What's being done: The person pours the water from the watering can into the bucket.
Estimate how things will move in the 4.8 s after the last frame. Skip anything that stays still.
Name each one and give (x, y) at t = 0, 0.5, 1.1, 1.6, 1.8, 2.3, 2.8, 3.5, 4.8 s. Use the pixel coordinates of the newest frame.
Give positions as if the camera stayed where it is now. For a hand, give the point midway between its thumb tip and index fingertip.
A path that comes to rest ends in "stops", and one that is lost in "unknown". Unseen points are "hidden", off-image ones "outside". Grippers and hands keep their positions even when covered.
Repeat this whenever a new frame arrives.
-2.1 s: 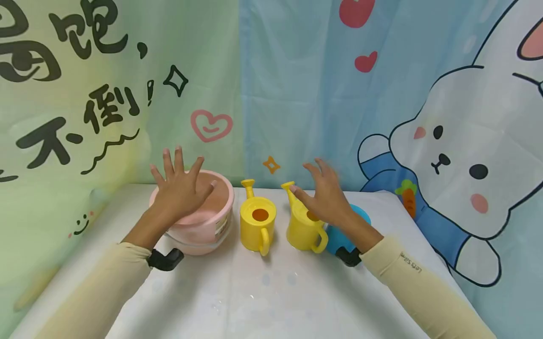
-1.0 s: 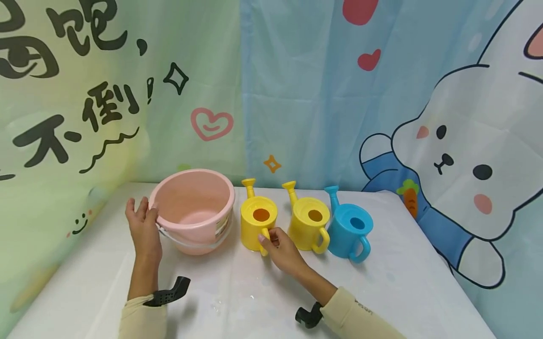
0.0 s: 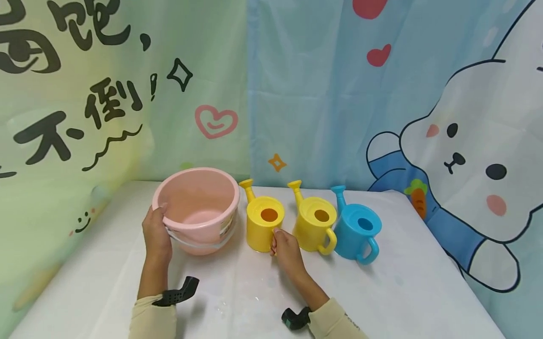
yellow watering can: (265, 223) (265, 224) (273, 227) (280, 223) (279, 223) (279, 222) (280, 215) (276, 211) (271, 206)
right hand: (281, 234) (285, 232) (300, 230) (311, 228) (312, 227) (312, 219) (310, 202) (302, 192) (288, 188)

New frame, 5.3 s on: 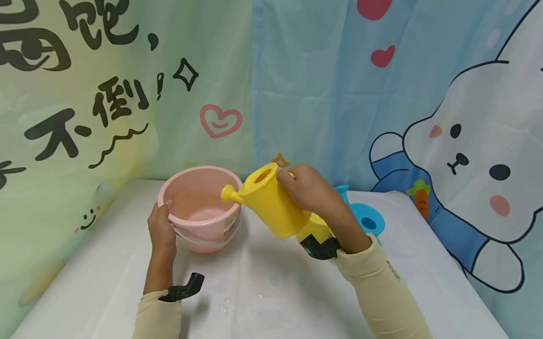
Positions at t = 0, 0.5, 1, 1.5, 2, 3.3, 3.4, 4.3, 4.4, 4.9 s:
yellow watering can: (275, 201) (275, 200) (275, 198) (274, 196) (273, 193) (271, 191) stops
right hand: (287, 181) (289, 180) (288, 178) (289, 175) (283, 173) (281, 171) stops

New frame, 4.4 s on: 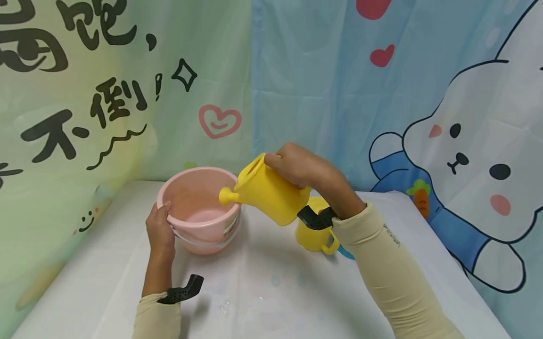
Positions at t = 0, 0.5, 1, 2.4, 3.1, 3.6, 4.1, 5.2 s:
right hand: (279, 170) (279, 169) (275, 168) (272, 164) (269, 163) stops

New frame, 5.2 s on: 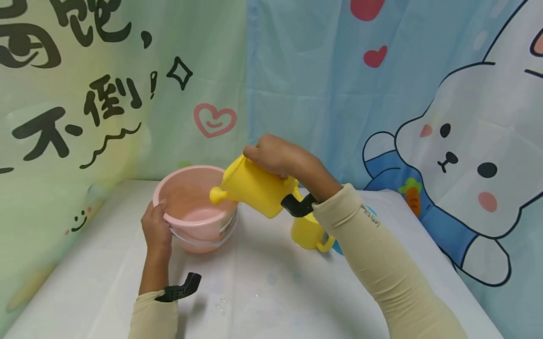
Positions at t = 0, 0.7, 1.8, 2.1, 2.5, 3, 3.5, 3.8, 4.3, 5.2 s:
yellow watering can: (258, 186) (260, 187) (268, 203) (270, 206) (274, 208) (274, 216) (274, 224) stops
right hand: (263, 162) (268, 167) (292, 196) (299, 205) (298, 212) (299, 218) (298, 223) (296, 224) (294, 228) (293, 236)

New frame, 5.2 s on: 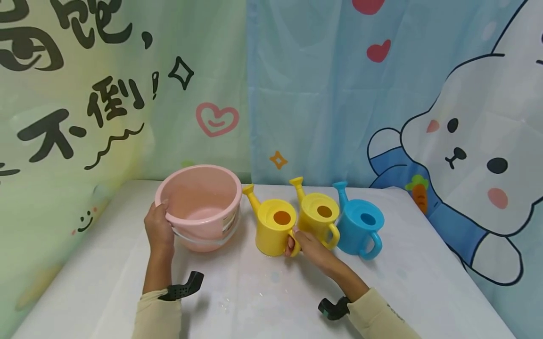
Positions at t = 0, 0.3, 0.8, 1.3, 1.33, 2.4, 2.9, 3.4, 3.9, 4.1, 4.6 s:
yellow watering can: (318, 218) (318, 218) (318, 218) (318, 219) (319, 220) (318, 221) (316, 222) (320, 223) (325, 209) (322, 208) (313, 202)
right hand: (296, 236) (295, 236) (308, 233) (334, 230) (336, 229) (329, 232) (329, 230) (339, 225) (348, 212) (347, 209) (344, 199)

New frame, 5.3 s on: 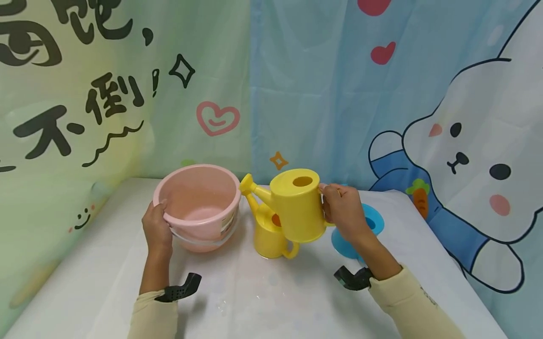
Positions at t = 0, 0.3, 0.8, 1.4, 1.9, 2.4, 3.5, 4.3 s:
yellow watering can: (299, 205) (288, 204) (276, 204) (270, 200) (270, 198) (268, 197) stops
right hand: (331, 195) (318, 190) (301, 188) (293, 183) (286, 179) (280, 177) (277, 172) (274, 173)

